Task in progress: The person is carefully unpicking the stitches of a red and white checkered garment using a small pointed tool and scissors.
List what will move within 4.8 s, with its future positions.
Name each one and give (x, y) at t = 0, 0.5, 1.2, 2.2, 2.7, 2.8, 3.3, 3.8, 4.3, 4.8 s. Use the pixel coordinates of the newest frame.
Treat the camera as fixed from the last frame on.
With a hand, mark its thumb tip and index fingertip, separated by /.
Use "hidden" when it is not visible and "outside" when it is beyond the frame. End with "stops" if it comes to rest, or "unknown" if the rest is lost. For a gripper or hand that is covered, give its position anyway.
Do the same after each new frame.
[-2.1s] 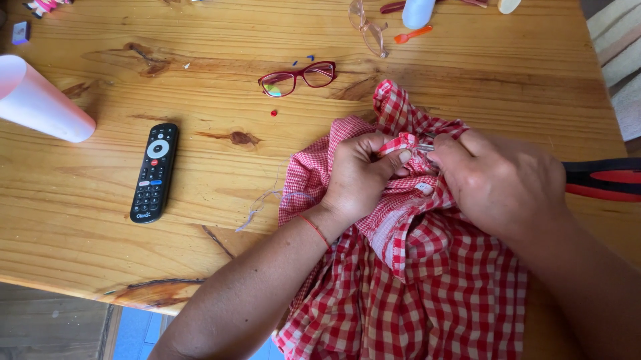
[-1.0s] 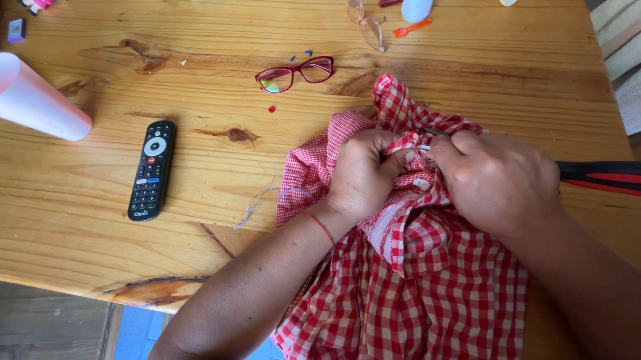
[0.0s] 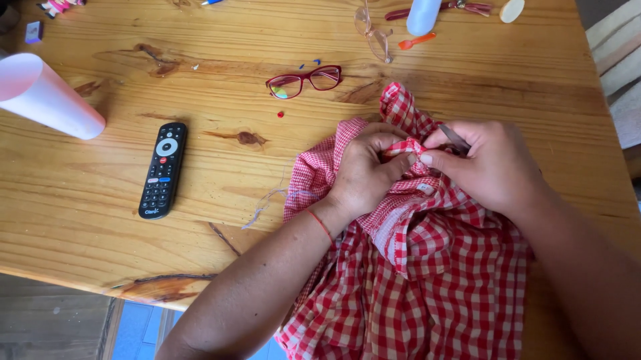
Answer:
scissors with red and black handles: (459, 142) (450, 146) (454, 146) (455, 136) (561, 162) (561, 164) (566, 169) (570, 171) (566, 171) (559, 171)
left hand: (416, 156)/(412, 154) (417, 159)/(414, 155) (422, 161)/(414, 160) (416, 163)/(412, 158) (413, 158)/(412, 156) (413, 158)/(414, 155) (414, 159)/(413, 156) (415, 159)/(411, 163) (417, 160)/(412, 167) (412, 162)/(406, 170)
right hand: (426, 156)/(423, 149) (428, 158)/(432, 155) (429, 156)/(433, 158) (420, 153)/(435, 135) (464, 145)/(452, 166) (451, 143)/(455, 167) (437, 153)/(463, 173) (440, 156)/(463, 172) (452, 159)/(451, 167) (448, 166)/(436, 152)

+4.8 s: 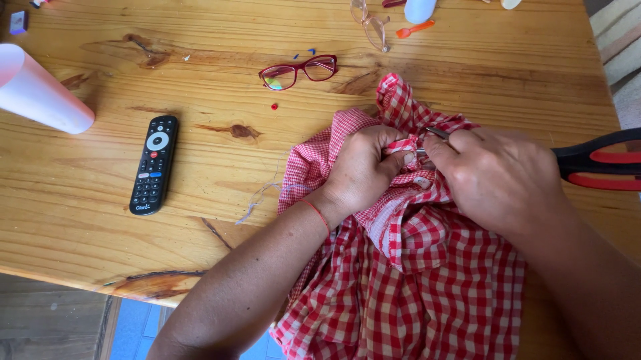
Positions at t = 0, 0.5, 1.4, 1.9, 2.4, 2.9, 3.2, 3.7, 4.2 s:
scissors with red and black handles: (561, 162) (526, 143) (451, 142) (451, 141) (451, 142) (561, 153) (571, 167) (564, 170) (562, 178)
left hand: (410, 154)/(403, 163) (412, 152)/(413, 150) (416, 156)/(416, 151) (421, 151)/(396, 162) (422, 157)/(416, 155) (413, 150)/(406, 153) stops
right hand: (447, 158)/(434, 143) (448, 133)/(462, 107) (426, 152)/(429, 146) (426, 153)/(431, 153) (421, 149)/(426, 151) (465, 136)/(440, 95) (446, 143)/(456, 160) (431, 151)/(456, 160) (432, 154)/(452, 161)

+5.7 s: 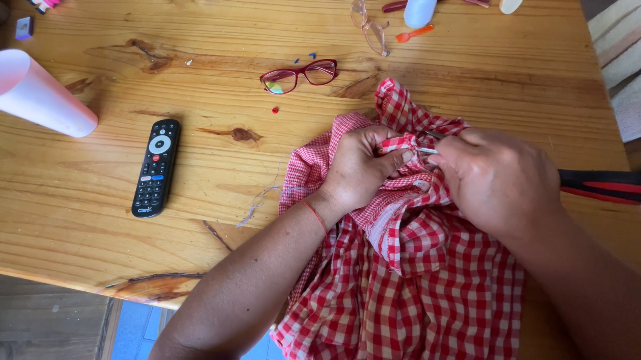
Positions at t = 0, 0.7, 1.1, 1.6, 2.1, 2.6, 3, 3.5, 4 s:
scissors with red and black handles: (563, 180) (557, 181) (555, 180) (451, 147) (452, 146) (447, 152) (450, 149) (450, 149) (459, 134)
left hand: (414, 152)/(399, 162) (414, 153)/(401, 161) (413, 153)/(396, 163) (416, 157)/(411, 150) (416, 159)/(409, 158) (426, 164)/(414, 150) (414, 156)/(412, 159) (420, 160)/(412, 155) (418, 160)/(409, 157)
right hand: (432, 156)/(461, 168) (443, 157)/(454, 171) (447, 158)/(441, 154) (419, 156)/(422, 143) (429, 154)/(435, 154) (427, 160)/(434, 160) (426, 154)/(457, 163) (425, 154)/(445, 163) (424, 148)/(453, 147)

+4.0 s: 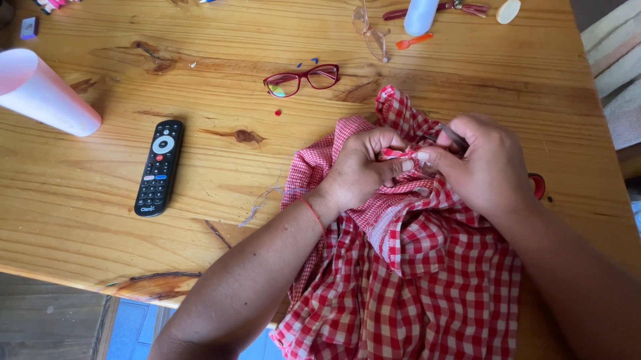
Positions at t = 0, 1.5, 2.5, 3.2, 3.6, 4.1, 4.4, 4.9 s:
scissors with red and black handles: (457, 139) (544, 186) (549, 179) (547, 186) (546, 188) (547, 187) (546, 179) (484, 161)
right hand: (422, 152)/(451, 151) (429, 154)/(440, 161) (434, 164)/(434, 153) (426, 158)/(440, 164) (427, 158)/(441, 162) (426, 162)/(440, 160) (438, 166)/(431, 154) (431, 155)/(430, 129)

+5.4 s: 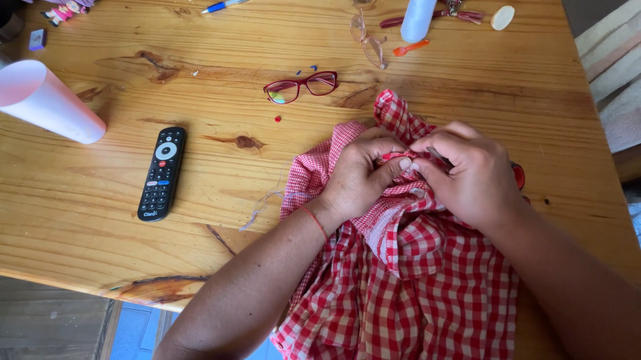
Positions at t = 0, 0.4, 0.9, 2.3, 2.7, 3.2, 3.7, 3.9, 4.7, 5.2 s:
scissors with red and black handles: (445, 162) (442, 161) (442, 155) (526, 168) (505, 183) (539, 178) (539, 185) (542, 186) (535, 186) (536, 185)
left hand: (411, 159)/(412, 157) (409, 158)/(410, 158) (414, 167)/(416, 170) (402, 158)/(404, 166) (399, 156)/(400, 163) (397, 157)/(402, 163) (401, 159)/(400, 166) stops
right hand: (415, 159)/(415, 152) (418, 158)/(420, 157) (425, 160)/(427, 159) (465, 161)/(456, 97) (449, 169)/(417, 132) (427, 160)/(434, 166) (422, 164)/(440, 171) (426, 164)/(443, 173) (426, 166)/(438, 173) (433, 165)/(434, 164)

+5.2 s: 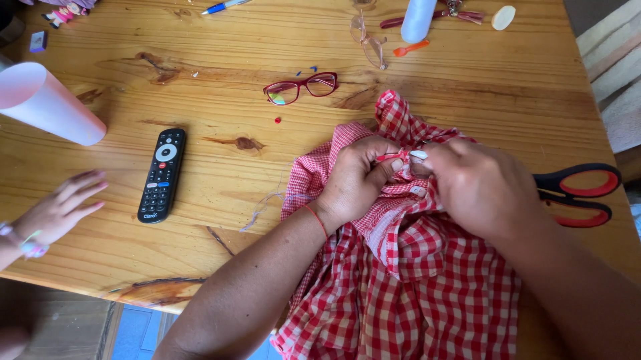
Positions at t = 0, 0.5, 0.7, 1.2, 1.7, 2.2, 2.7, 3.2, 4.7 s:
scissors with red and black handles: (538, 186) (442, 160) (438, 160) (444, 152) (447, 153) (459, 152) (445, 155) (451, 151) (508, 166)
left hand: (403, 160)/(404, 164) (408, 160)/(407, 161) (410, 163)/(410, 167) (408, 164)/(410, 166) (403, 167)/(410, 156) (410, 154)/(405, 155) (395, 149)/(405, 144) (395, 152)/(405, 150) (380, 139)/(394, 129)
right hand: (434, 165)/(435, 165) (416, 158)/(415, 153) (419, 160)/(424, 160) (422, 160)/(429, 159) (429, 154)/(430, 151) (428, 149)/(433, 139) (423, 160)/(422, 152) (430, 152)/(429, 145) (445, 151)/(450, 110)

